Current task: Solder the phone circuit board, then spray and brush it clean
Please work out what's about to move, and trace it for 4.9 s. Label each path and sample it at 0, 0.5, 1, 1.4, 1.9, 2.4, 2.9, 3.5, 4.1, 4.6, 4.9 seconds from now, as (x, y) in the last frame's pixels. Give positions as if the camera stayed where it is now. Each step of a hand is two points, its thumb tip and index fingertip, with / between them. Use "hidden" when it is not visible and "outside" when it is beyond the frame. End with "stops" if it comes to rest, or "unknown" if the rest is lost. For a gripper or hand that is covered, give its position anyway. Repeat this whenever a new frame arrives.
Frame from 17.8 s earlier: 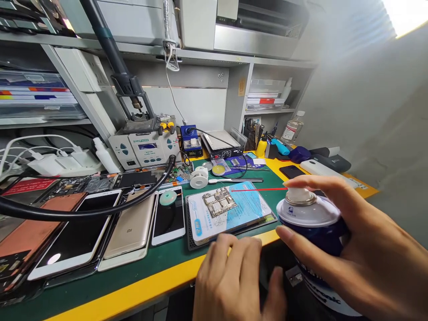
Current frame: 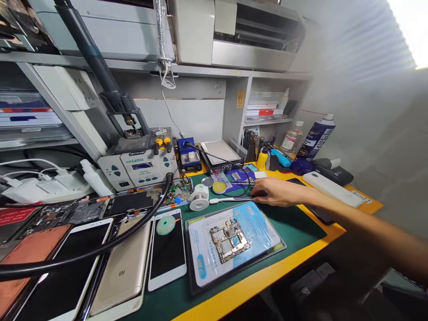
white and grey toothbrush: (238, 199) (251, 189) (256, 224) (257, 228) (257, 226) (255, 229) (255, 229) (249, 240) (244, 229) (243, 240) (244, 238)
right hand: (253, 201)/(252, 197) (274, 198)/(274, 199) (279, 229)/(271, 228) (281, 234)/(270, 230) (281, 233)/(270, 228) (279, 231)/(269, 227) (280, 234)/(270, 230) (281, 240)/(270, 239) (277, 238)/(267, 239) (272, 238)/(260, 237) (272, 240)/(264, 242)

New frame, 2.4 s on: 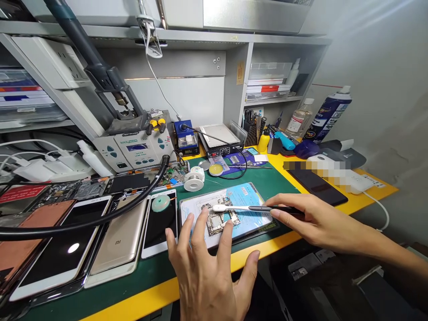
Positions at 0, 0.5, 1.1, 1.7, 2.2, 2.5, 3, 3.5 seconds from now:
white and grey toothbrush: (247, 209) (247, 209) (240, 219) (236, 208) (234, 218) (235, 216) (237, 217) (238, 207)
right hand: (271, 211)/(262, 208) (272, 213)/(263, 210) (273, 219)/(261, 218) (268, 217)/(259, 219) (263, 217)/(252, 216) (263, 219)/(255, 221) (265, 218)/(261, 222) (263, 209)/(259, 212)

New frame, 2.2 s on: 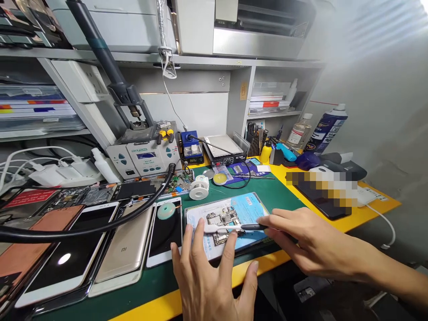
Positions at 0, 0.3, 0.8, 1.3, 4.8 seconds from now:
white and grey toothbrush: (239, 227) (239, 225) (242, 226) (242, 216) (264, 232)
left hand: (246, 255)/(236, 233) (245, 255)/(236, 234) (248, 255)/(235, 234) (248, 255)/(236, 231) (197, 277)/(225, 244)
right hand: (267, 227)/(256, 226) (267, 228)/(259, 231) (269, 228)/(265, 232) (268, 219)/(264, 221) (295, 242)/(284, 237)

